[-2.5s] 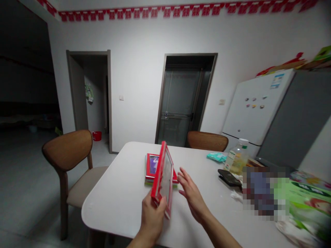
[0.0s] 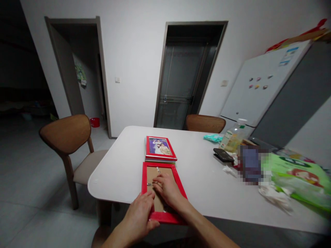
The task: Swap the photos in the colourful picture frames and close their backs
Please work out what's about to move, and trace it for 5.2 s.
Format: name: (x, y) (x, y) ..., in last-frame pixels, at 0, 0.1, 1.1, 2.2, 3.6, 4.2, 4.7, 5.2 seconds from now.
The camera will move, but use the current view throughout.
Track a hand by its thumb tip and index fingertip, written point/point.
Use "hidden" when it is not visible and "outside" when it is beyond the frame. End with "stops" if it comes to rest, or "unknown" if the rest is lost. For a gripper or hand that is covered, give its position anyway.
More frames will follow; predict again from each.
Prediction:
red picture frame: (163, 192) (163, 192) (165, 192) (172, 194) (173, 190) (176, 194) stops
brown backing board with clips: (162, 190) (162, 190) (164, 190) (157, 184) (124, 183) stops
photo of couple in red dress and dark suit: hidden hidden hidden (173, 172) (149, 179) (147, 188) (148, 187) (153, 176)
left hand: (157, 227)/(158, 209) (157, 227)/(158, 209) (157, 226)/(157, 210) (148, 188)/(147, 175) (145, 185)/(145, 169) (132, 197)/(130, 184) (140, 214)/(152, 193) (147, 182)/(149, 174)
right hand: (156, 183)/(154, 182) (152, 183)/(151, 185) (168, 198)/(161, 192) (161, 186)/(158, 175) (184, 179)/(183, 169) (188, 184)/(186, 177) (167, 184)/(165, 176) (165, 176)/(161, 175)

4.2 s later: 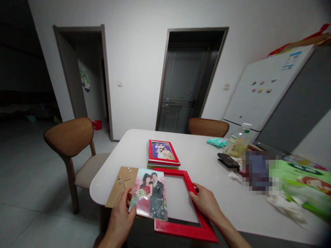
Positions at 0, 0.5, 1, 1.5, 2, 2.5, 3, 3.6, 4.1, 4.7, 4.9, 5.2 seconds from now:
red picture frame: (180, 201) (179, 200) (179, 200) (179, 200) (179, 200) (179, 200) (179, 200) (179, 200) (178, 196) (176, 195) (175, 196) (174, 197)
brown backing board with clips: (124, 187) (124, 187) (124, 187) (124, 187) (124, 187) (128, 188) (164, 194) (175, 195) (176, 195) (176, 194) (175, 195) (174, 196)
photo of couple in red dress and dark suit: (150, 194) (150, 192) (156, 181) (181, 197) (176, 198) (177, 199) (177, 199) hidden hidden hidden hidden hidden
left hand: (134, 203)/(132, 189) (143, 222)/(155, 199) (151, 188)/(151, 180) (162, 223)/(164, 201) (165, 228)/(167, 208) (113, 209)/(119, 192) (157, 218)/(160, 201) (174, 228)/(172, 208) (174, 234)/(170, 209) (172, 232)/(168, 213) stops
right hand: (192, 190)/(190, 183) (170, 189)/(168, 181) (168, 182)/(164, 180) (191, 188)/(183, 177) (186, 186)/(185, 184) (133, 209)/(134, 192) (184, 213)/(172, 193) (189, 214)/(180, 200) (190, 194)/(184, 192) (183, 224)/(174, 217) (181, 229)/(174, 219) (182, 233)/(173, 217)

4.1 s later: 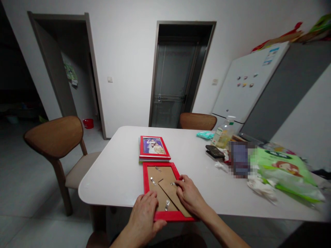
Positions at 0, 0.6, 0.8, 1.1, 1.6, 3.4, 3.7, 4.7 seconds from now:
red picture frame: (164, 189) (163, 189) (163, 189) (161, 190) (162, 191) (191, 174) (205, 181) (205, 181)
photo of couple in red dress and dark suit: hidden hidden hidden hidden hidden (193, 174) (205, 180) (205, 181)
left hand: (164, 225)/(160, 202) (161, 223)/(158, 206) (161, 225)/(158, 208) (161, 226)/(157, 208) (158, 228)/(157, 205) (193, 196)/(181, 175) (196, 197)/(188, 174) unknown
right hand: (179, 186)/(174, 184) (171, 215)/(163, 209) (170, 220)/(164, 211) (171, 224)/(162, 209) (153, 186)/(149, 185) (193, 181)/(189, 176) (212, 174)/(212, 170) (156, 160)/(154, 156)

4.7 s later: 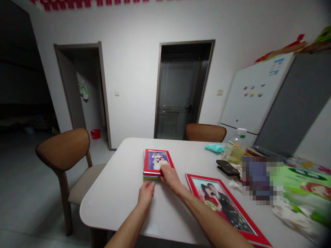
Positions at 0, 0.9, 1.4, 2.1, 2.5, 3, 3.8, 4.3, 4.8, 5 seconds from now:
red picture frame: (158, 162) (171, 220) (168, 221) (167, 219) (165, 219) (166, 219) stops
brown backing board with clips: hidden (170, 220) (167, 221) (166, 219) (164, 218) (165, 218) (165, 219) (163, 213) (123, 207) (123, 207)
purple wedding photo with cream paper insert: (158, 161) hidden hidden hidden hidden hidden hidden hidden (166, 216) (166, 216)
right hand: (162, 177)/(159, 172) (186, 207)/(179, 190) (186, 216)/(181, 201) (177, 222)/(170, 212) (166, 239)/(162, 240) (151, 205)/(150, 206) (167, 214)/(165, 206) (170, 217)/(166, 205) (176, 206)/(175, 196) (183, 211)/(181, 197)

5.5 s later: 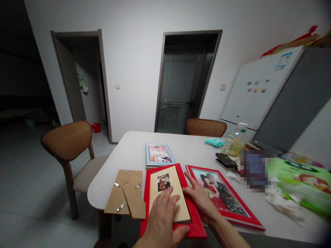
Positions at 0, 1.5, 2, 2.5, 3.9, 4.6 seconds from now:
purple wedding photo with cream paper insert: (168, 194) (147, 193) (157, 189) (174, 198) (169, 196) (169, 195)
left hand: (178, 226)/(177, 196) (149, 221)/(156, 195) (151, 194)/(148, 179) (161, 222)/(165, 202) (163, 219)/(168, 212) (166, 215)/(170, 209)
right hand: (182, 187)/(184, 173) (159, 187)/(161, 171) (169, 183)/(165, 177) (182, 187)/(175, 180) (182, 188)/(179, 182) (182, 189)/(179, 183)

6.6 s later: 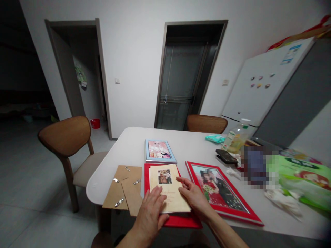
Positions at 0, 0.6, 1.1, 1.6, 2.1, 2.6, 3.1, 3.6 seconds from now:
brown backing board with clips: (125, 187) (125, 187) (125, 188) (140, 188) (166, 192) stops
left hand: (162, 215)/(167, 198) (164, 211)/(167, 205) (118, 211)/(120, 194) (136, 206)/(135, 191) (163, 215)/(163, 200) (167, 230)/(163, 206) (166, 230)/(161, 203) (166, 231)/(161, 208)
right hand: (179, 189)/(176, 178) (176, 193)/(171, 183) (144, 199)/(141, 191) (155, 205)/(148, 187) (182, 209)/(175, 198) (176, 191)/(173, 185) (175, 196)/(172, 188) (172, 221)/(165, 214)

